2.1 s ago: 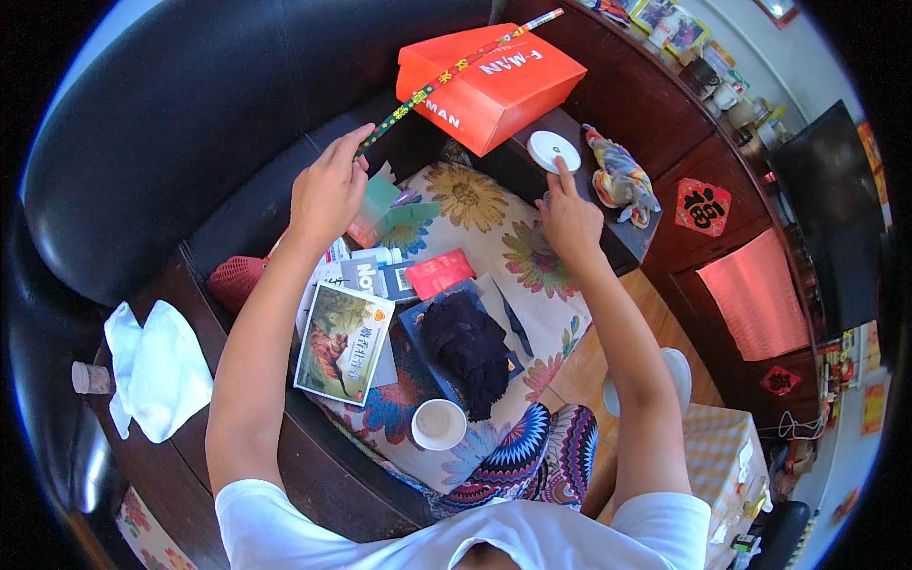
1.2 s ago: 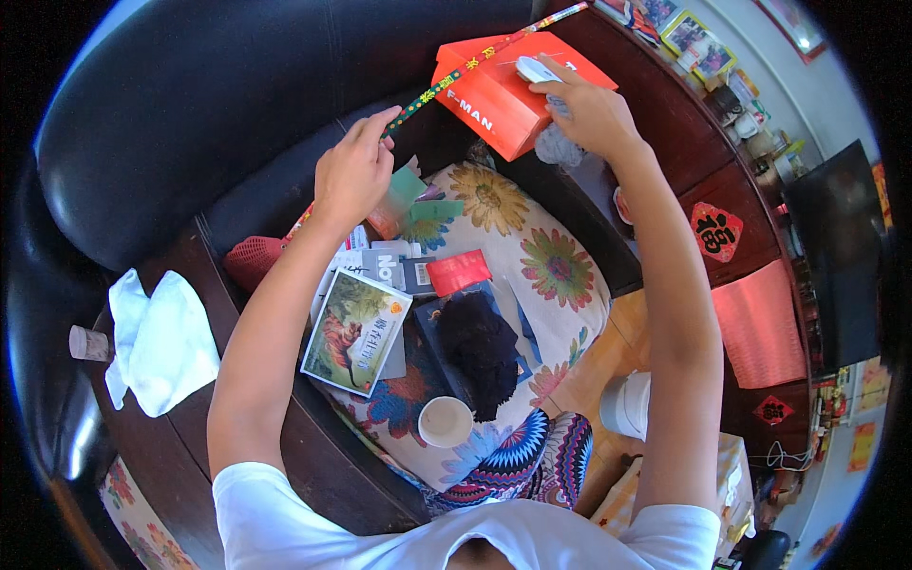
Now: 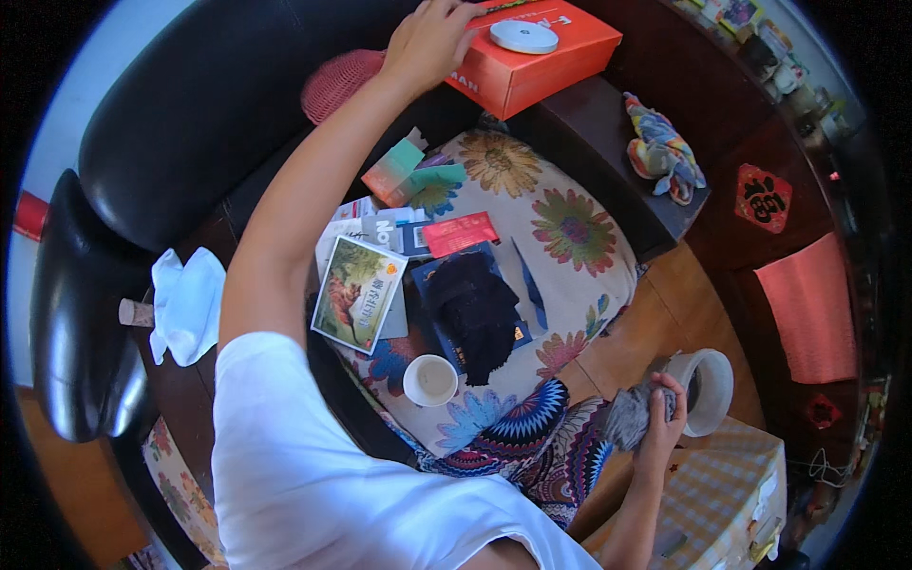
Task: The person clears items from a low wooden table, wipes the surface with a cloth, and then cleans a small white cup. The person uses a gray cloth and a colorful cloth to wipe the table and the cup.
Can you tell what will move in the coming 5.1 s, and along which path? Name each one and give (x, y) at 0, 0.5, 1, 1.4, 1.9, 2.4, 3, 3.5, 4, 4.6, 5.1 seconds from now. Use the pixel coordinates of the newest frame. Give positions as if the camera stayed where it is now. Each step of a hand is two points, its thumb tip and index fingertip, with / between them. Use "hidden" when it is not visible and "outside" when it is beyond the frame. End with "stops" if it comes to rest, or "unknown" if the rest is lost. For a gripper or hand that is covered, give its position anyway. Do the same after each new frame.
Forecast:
red fly swatter with patterned handle: (453, 20) (415, 33) stops
gray cloth: (634, 415) (600, 360) (604, 381) (616, 392) (619, 392) (617, 221) (706, 342) (663, 386) (640, 412) (495, 375) (602, 229)
small green and orange carton: (395, 168) (415, 156) (386, 166) (420, 159) (447, 109) (447, 123) (457, 132) stops
black cloth: (473, 311) (473, 311) (473, 311) (473, 311) (473, 311) (473, 311) (473, 311) (505, 298) (556, 233) stops
dark blue gift box: (465, 306) (465, 306) (465, 306) (465, 306) (465, 306) (465, 306) (465, 306) (465, 306) (465, 306) (469, 299) (583, 151)
left hand: (473, 31)/(475, 13) (415, 185)/(403, 141) (437, 185)/(448, 143) (426, 159)/(427, 135) (454, 109)/(426, 95) (435, 122)/(394, 87) (425, 302)/(434, 259) (488, 271)/(521, 258) (457, 232)/(458, 203) (458, 258)/(458, 224) (544, 132)/(532, 101)
right hand: (656, 390)/(661, 377) (637, 332)/(638, 316) (632, 358)/(634, 345) (648, 371)/(650, 359) (668, 379)/(658, 360) (620, 237)/(640, 206) (715, 338)/(720, 325) (690, 386)/(679, 368) (662, 398)/(653, 373) (504, 367)/(524, 310) (611, 222)/(634, 173)

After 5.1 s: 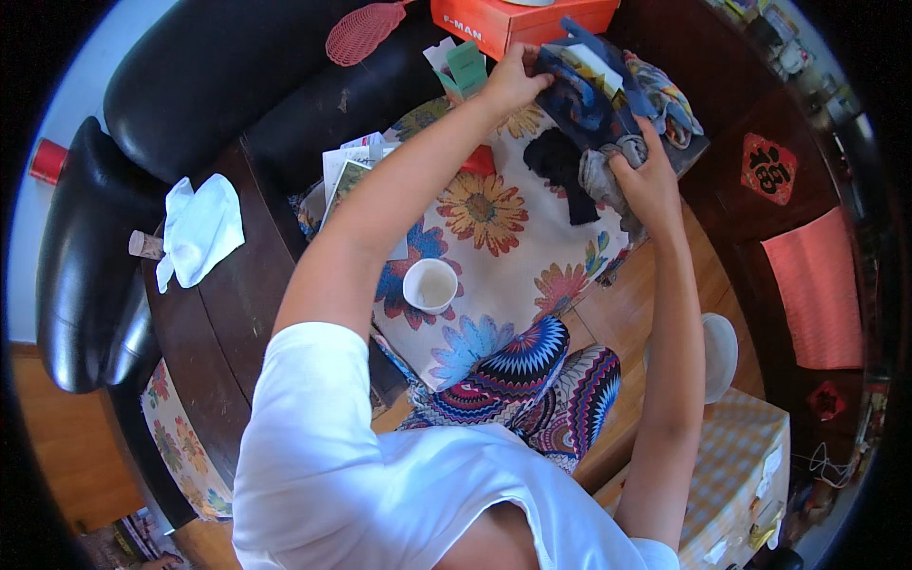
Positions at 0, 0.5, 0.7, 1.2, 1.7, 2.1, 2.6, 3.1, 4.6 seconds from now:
gray cloth: (608, 168) (582, 167) (589, 172) (600, 226) (620, 271) (522, 335) (450, 303) (462, 292) (486, 234)
dark blue gift box: (587, 91) (570, 96) (565, 101) stops
red packet: (479, 160) (481, 156) (473, 154) (528, 13) hidden hidden hidden hidden hidden
dinosaur booklet with papers: (346, 182) (346, 182) (346, 182) (346, 182) (346, 182) (346, 182) (374, 155) (417, 127) (417, 127)
white paper cup: (430, 285) (430, 285) (430, 285) (430, 285) (430, 285) (430, 285) (412, 294) (423, 279) (500, 112)
left hand: (554, 80)/(542, 54) (473, 167)/(462, 120) (452, 174)/(451, 141) (509, 36)/(484, 12) outside (346, 196)/(369, 124) (364, 150)/(358, 124) (418, 239)/(421, 163) (251, 307)/(234, 274)
right hand: (614, 153)/(636, 113) (584, 150)/(619, 110) (592, 154)/(630, 122) (608, 208)/(633, 175) (625, 256)/(636, 224) (504, 331)/(502, 295) (445, 329)/(434, 264) (444, 306)/(444, 260) (483, 212)/(481, 175)

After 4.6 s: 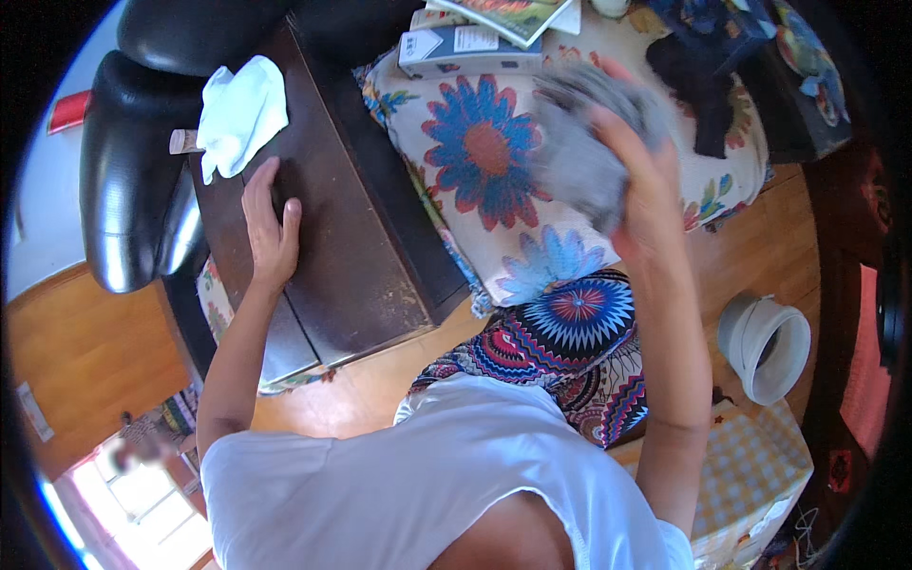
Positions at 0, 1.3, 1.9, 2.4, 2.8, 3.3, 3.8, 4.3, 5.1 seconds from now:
gray cloth: (596, 140) (419, 145) (332, 18) hidden hidden hidden outside outside (334, 8)
white cloth: (241, 114) (241, 114) (241, 114) (241, 114) (241, 114) (241, 114) (241, 114) (241, 114) (262, 143)
left hand: (296, 197)/(277, 161) (351, 222)/(322, 174) (362, 220)/(330, 172) (366, 226)/(333, 176) (362, 226)/(332, 176) (366, 218)/(335, 168) (362, 216)/(331, 170) (370, 223)/(336, 175) (315, 193)/(304, 171)
right hand: (597, 111)/(597, 61) (417, 153)/(433, 135) (344, 38)/(334, 7) (353, 22)/(346, 11) (353, 36)/(350, 11) (382, 20)/outside (417, 6)/outside outside outside/(354, 9)

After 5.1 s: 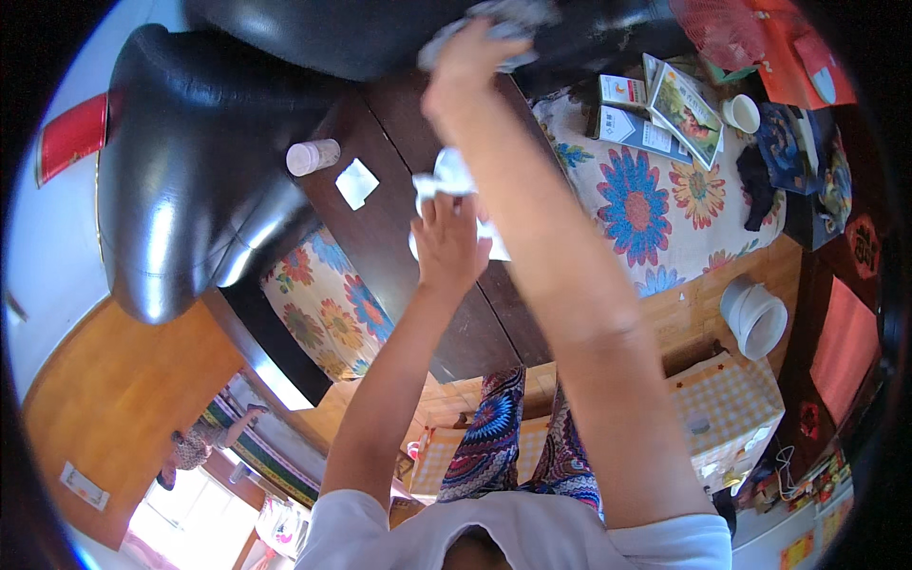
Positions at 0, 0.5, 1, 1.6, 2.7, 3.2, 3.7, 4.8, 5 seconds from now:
gray cloth: (492, 31) outside (531, 15) outside hidden hidden hidden (278, 51) (367, 89)
white cloth: (453, 199) (484, 222) (476, 226) (478, 224) (488, 225) (496, 222) (498, 224) (496, 220) (504, 217)
left hand: (482, 233)/(467, 209) (484, 245)/(478, 219) (479, 249)/(471, 223) (479, 249)/(472, 224) (495, 241)/(488, 219) (502, 238)/(495, 216) (503, 224)/(503, 215) (511, 223)/(510, 210) (520, 218)/(521, 206)
right hand: (482, 19)/(506, 33) outside (536, 6)/outside outside unknown

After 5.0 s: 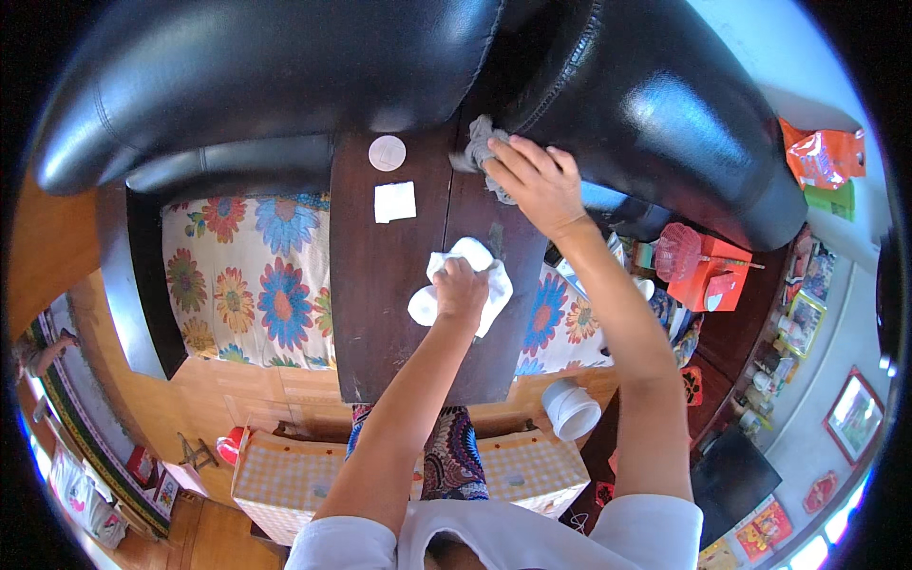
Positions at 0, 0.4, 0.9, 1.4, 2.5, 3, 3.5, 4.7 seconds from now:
gray cloth: (484, 150) (480, 150) (474, 150) (561, 136) (683, 217) (584, 164) (628, 194) (758, 153)
white cloth: (465, 285) (463, 283) (459, 283) (453, 285) (439, 283) (416, 288) (436, 279) (439, 285)
left hand: (471, 290)/(473, 280) (467, 292)/(471, 279) (465, 292)/(466, 282) (454, 291)/(458, 280) (434, 295)/(439, 278) (422, 291)/(423, 264) (427, 298)/(435, 275) (437, 300)/(439, 277)
right hand: (503, 176)/(492, 162) outside (492, 178)/(480, 158) (531, 160)/(534, 151) (678, 209)/(679, 204) (552, 180)/(596, 168) (622, 186)/(625, 198) (755, 147)/(769, 147)

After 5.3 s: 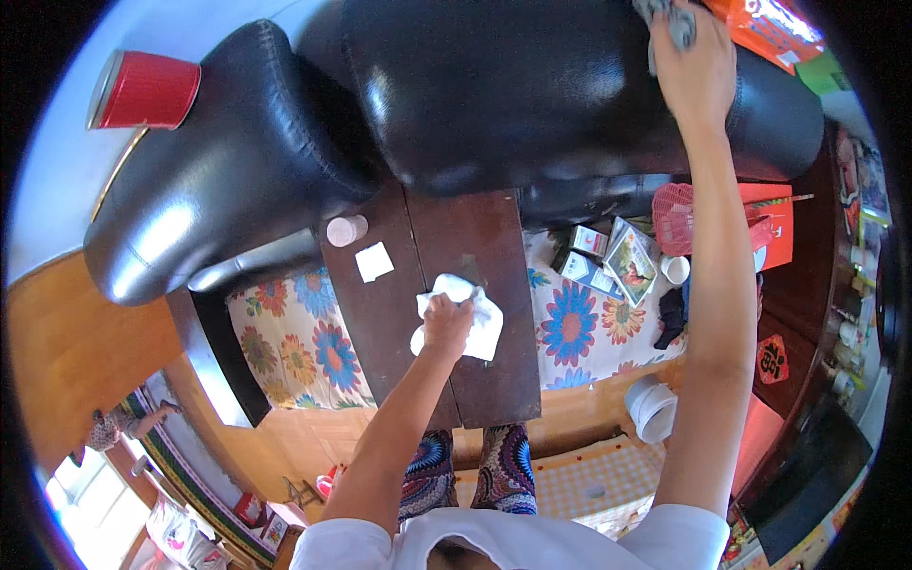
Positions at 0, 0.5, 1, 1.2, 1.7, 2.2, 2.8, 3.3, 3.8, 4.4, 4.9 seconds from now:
gray cloth: (670, 24) (444, 138) (479, 197) (532, 279) (510, 384) (398, 336) (412, 341) (418, 349) stops
white cloth: (462, 316) (451, 316) (437, 308) (439, 310) (459, 309) stops
colorful cloth: (744, 316) (744, 316) (744, 316) (744, 316) (747, 311) (712, 352) (606, 153) (630, 171) (603, 171) (737, 143) (605, 76)
left hand: (462, 328)/(461, 309) (448, 331)/(448, 310) (440, 323)/(441, 302) (441, 330)/(433, 303) (498, 399)/(506, 360) (406, 350)/(383, 321) (409, 358)/(394, 319) stops
right hand: (667, 24)/(682, 11) (466, 156)/(451, 144) (478, 225)/(497, 201) (522, 299)/(553, 276) (739, 324)/(752, 317) (718, 366)/(727, 362) (575, 174)/(631, 166) (625, 173)/(634, 170) (627, 171)/(624, 165) (737, 140)/(746, 138) (616, 104)/(651, 85)

